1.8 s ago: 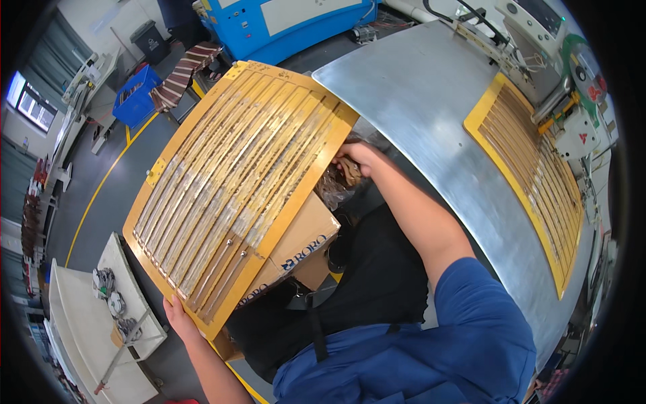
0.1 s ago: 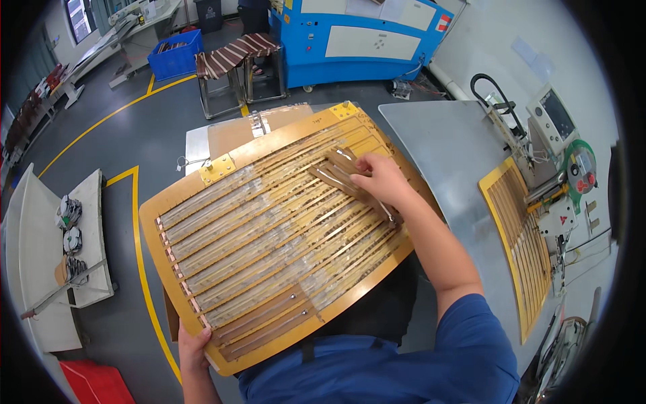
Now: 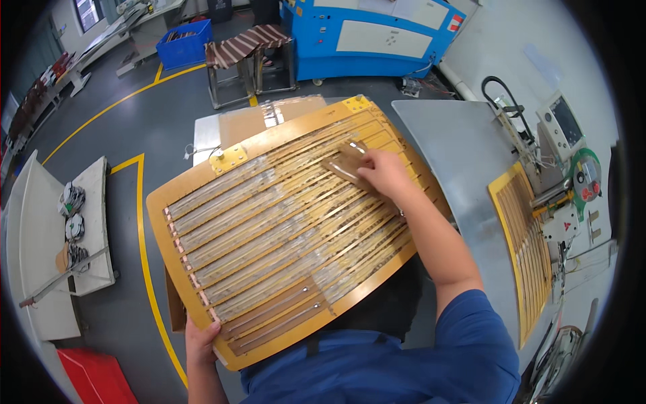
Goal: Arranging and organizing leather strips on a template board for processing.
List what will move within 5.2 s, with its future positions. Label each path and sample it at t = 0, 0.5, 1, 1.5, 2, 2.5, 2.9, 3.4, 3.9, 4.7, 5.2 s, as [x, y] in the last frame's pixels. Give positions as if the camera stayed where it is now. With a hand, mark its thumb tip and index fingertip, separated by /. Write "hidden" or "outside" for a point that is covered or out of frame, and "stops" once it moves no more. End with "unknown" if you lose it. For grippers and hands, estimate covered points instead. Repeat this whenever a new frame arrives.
yellow slotted template board: [295, 227] [273, 242] [258, 250] [255, 253] [260, 249] [266, 246] [282, 244] [284, 245] [277, 240] [292, 227] [275, 237]
brown zipper strip: hidden [297, 251] [238, 308] [242, 308] [244, 304] [256, 294] [260, 293] [258, 294] [240, 298] [247, 300] [247, 300]
left hand: [218, 324]/[206, 294] [217, 320]/[207, 295] [220, 313]/[197, 284] [219, 314]/[182, 282] [221, 313]/[173, 283] [219, 311]/[171, 283] [214, 313]/[167, 284] [211, 313]/[166, 282] [218, 314]/[167, 282] [212, 315]/[169, 281] [222, 312]/[175, 281]
right hand: [362, 171]/[366, 163] [305, 250]/[315, 251] [235, 310]/[249, 307] [236, 310]/[247, 305] [236, 308]/[255, 301] [287, 279]/[308, 272] [286, 275]/[306, 271] [286, 277]/[307, 272] [268, 326]/[247, 308] [348, 186]/[356, 180] [340, 191]/[340, 193]

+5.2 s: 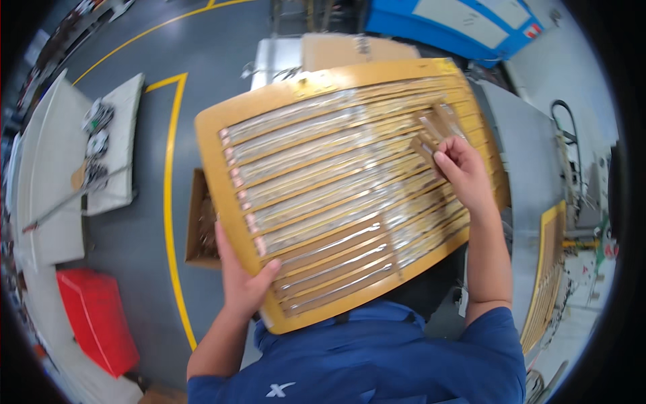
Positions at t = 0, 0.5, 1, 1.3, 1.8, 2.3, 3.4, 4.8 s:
yellow slotted template board: [353, 187] [336, 192] [330, 190] [332, 188] [334, 185] [343, 186] [344, 186] [349, 183]
brown zipper strip: [432, 158] [285, 239] [290, 242] [307, 238] [295, 239] [317, 229] [304, 230] [314, 229]
left hand: [273, 263]/[221, 220] [250, 234]/[219, 205] [262, 242]/[217, 203] [265, 242]/[215, 202] [267, 244]/[217, 204] [262, 245]/[210, 203] [263, 241]/[211, 204] [266, 239]/[219, 199]
right hand: [435, 156]/[434, 158] [277, 241]/[289, 235] [281, 238]/[294, 234] [280, 240]/[293, 235] [293, 237]/[311, 229] [355, 210]/[371, 207] [319, 266]/[302, 240] [441, 135]/[437, 135]

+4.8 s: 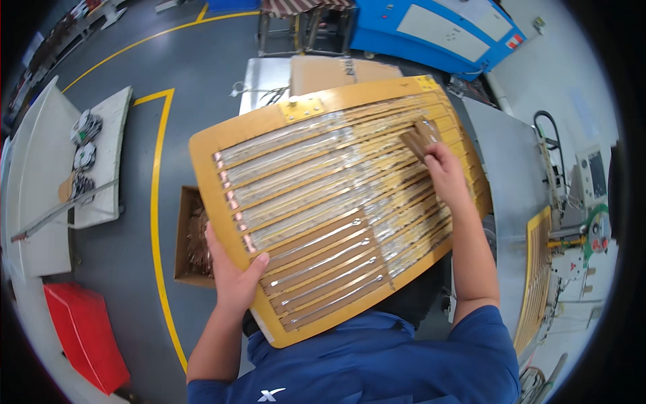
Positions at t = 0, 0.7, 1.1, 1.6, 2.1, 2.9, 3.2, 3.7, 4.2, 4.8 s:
yellow slotted template board: [341, 202] [329, 207] [328, 204] [329, 203] [336, 199] [334, 198] [338, 195] [341, 196] [345, 194] [359, 188]
brown zipper strip: [419, 151] [277, 232] [279, 232] [302, 223] [301, 224] [301, 224] [311, 214] [304, 224] [301, 221] [342, 201]
left hand: [263, 257]/[216, 218] [252, 238]/[218, 203] [254, 235]/[221, 200] [255, 238]/[215, 196] [250, 239]/[207, 201] [253, 238]/[210, 200] [249, 240]/[207, 202] [250, 238]/[211, 200] [245, 235]/[218, 202] [334, 201]/[330, 198]
right hand: [426, 155]/[423, 155] [277, 231]/[286, 225] [277, 231]/[287, 227] [339, 210]/[353, 206] [335, 208]/[350, 202] [341, 207]/[357, 197] [288, 262]/[280, 244] [355, 220]/[347, 211] [375, 192]/[378, 189] [354, 195]/[358, 194]

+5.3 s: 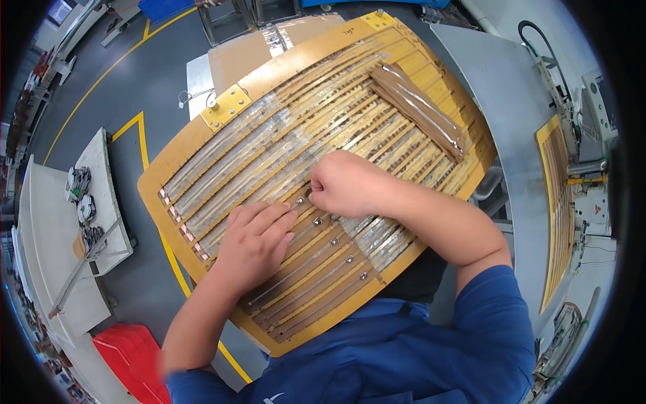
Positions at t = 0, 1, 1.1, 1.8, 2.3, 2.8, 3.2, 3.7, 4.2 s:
yellow slotted template board: [318, 177] [324, 178] [322, 179] [320, 188] stops
brown zipper strip: [301, 232] [301, 232] [301, 232] [314, 223] [314, 223] [314, 225] [319, 224] stops
brown zipper strip: [291, 206] [300, 195] [270, 229] stops
left hand: [288, 235]/[295, 215] [307, 236]/[315, 204] [307, 240]/[304, 220] [310, 226]/[307, 225] [309, 226]/[306, 224] [302, 256]/[317, 233] [303, 253]/[318, 229] [301, 256]/[319, 233] [305, 251]/[323, 226]
right hand: [315, 198]/[324, 195] [319, 184]/[336, 187] [332, 197]/[348, 198] [327, 222]/[341, 217] [328, 215]/[343, 214] [331, 218]/[341, 215] [327, 211]/[336, 207] [329, 209]/[336, 212] [325, 199]/[334, 202]

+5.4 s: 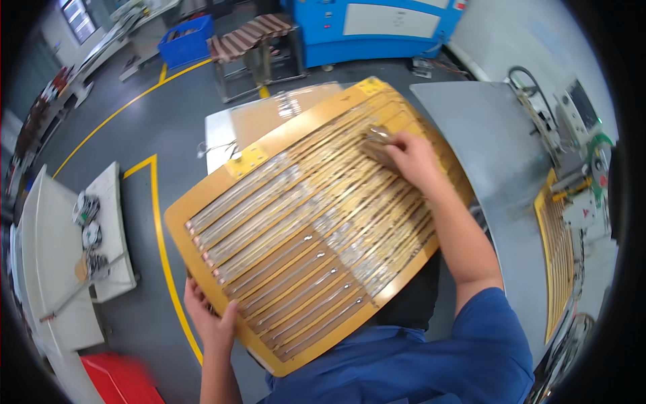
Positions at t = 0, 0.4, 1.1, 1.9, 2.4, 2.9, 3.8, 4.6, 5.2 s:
yellow slotted template board: [318, 222] [307, 237] [291, 246] [298, 240] [300, 237] [305, 230] [305, 232] [308, 229] [313, 229]
brown zipper strip: hidden [371, 162] [236, 264] [244, 263] [257, 250] [260, 246] [257, 250] [261, 245] [255, 251]
left hand: [238, 307]/[198, 282] [249, 295]/[197, 271] [227, 270]/[201, 245] [228, 268]/[196, 244] [227, 270]/[194, 244] [227, 271]/[193, 246] [226, 271]/[193, 247] [227, 270]/[194, 246] [226, 276]/[192, 249]
right hand: [386, 148]/[390, 147] [366, 155]/[372, 165] [235, 262]/[247, 256] [234, 263]/[247, 257] [291, 227]/[308, 219] [294, 225]/[310, 216] [284, 235]/[287, 213] [317, 233]/[308, 223] [371, 162]/[378, 155]

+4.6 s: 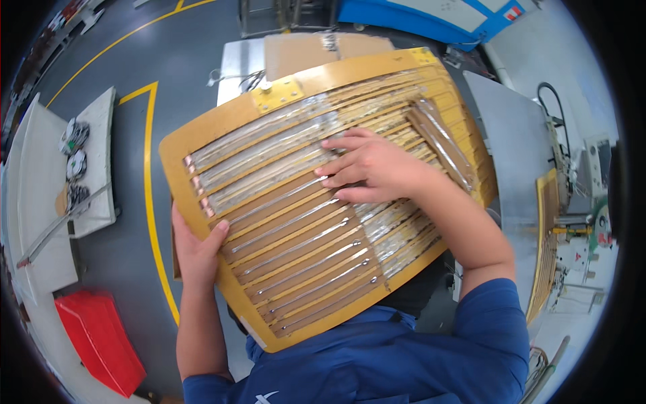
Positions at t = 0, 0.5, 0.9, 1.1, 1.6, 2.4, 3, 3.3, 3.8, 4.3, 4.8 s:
yellow slotted template board: [328, 190] [334, 191] [325, 196] [322, 199] [319, 201] [314, 199] [325, 192] [324, 191] [321, 195] [323, 189] [330, 191]
brown zipper strip: hidden hidden [428, 136] [412, 133] [234, 194] [254, 187] [266, 181] [264, 179] [260, 184] [247, 189] [268, 178]
left hand: [225, 224]/[188, 189] [224, 231]/[186, 192] [227, 229]/[189, 189] [231, 229]/[192, 188] [203, 194]/[186, 178] [219, 200]/[178, 169] stops
right hand: [342, 197]/[333, 184] [409, 134]/[417, 129] [438, 132]/[442, 127] [407, 128]/[406, 127] [227, 196]/[235, 188] [266, 180]/[283, 169] [302, 161]/[319, 153] [301, 160]/[321, 152] [288, 192]/[279, 176] [259, 208]/[249, 198] [334, 163]/[331, 158]

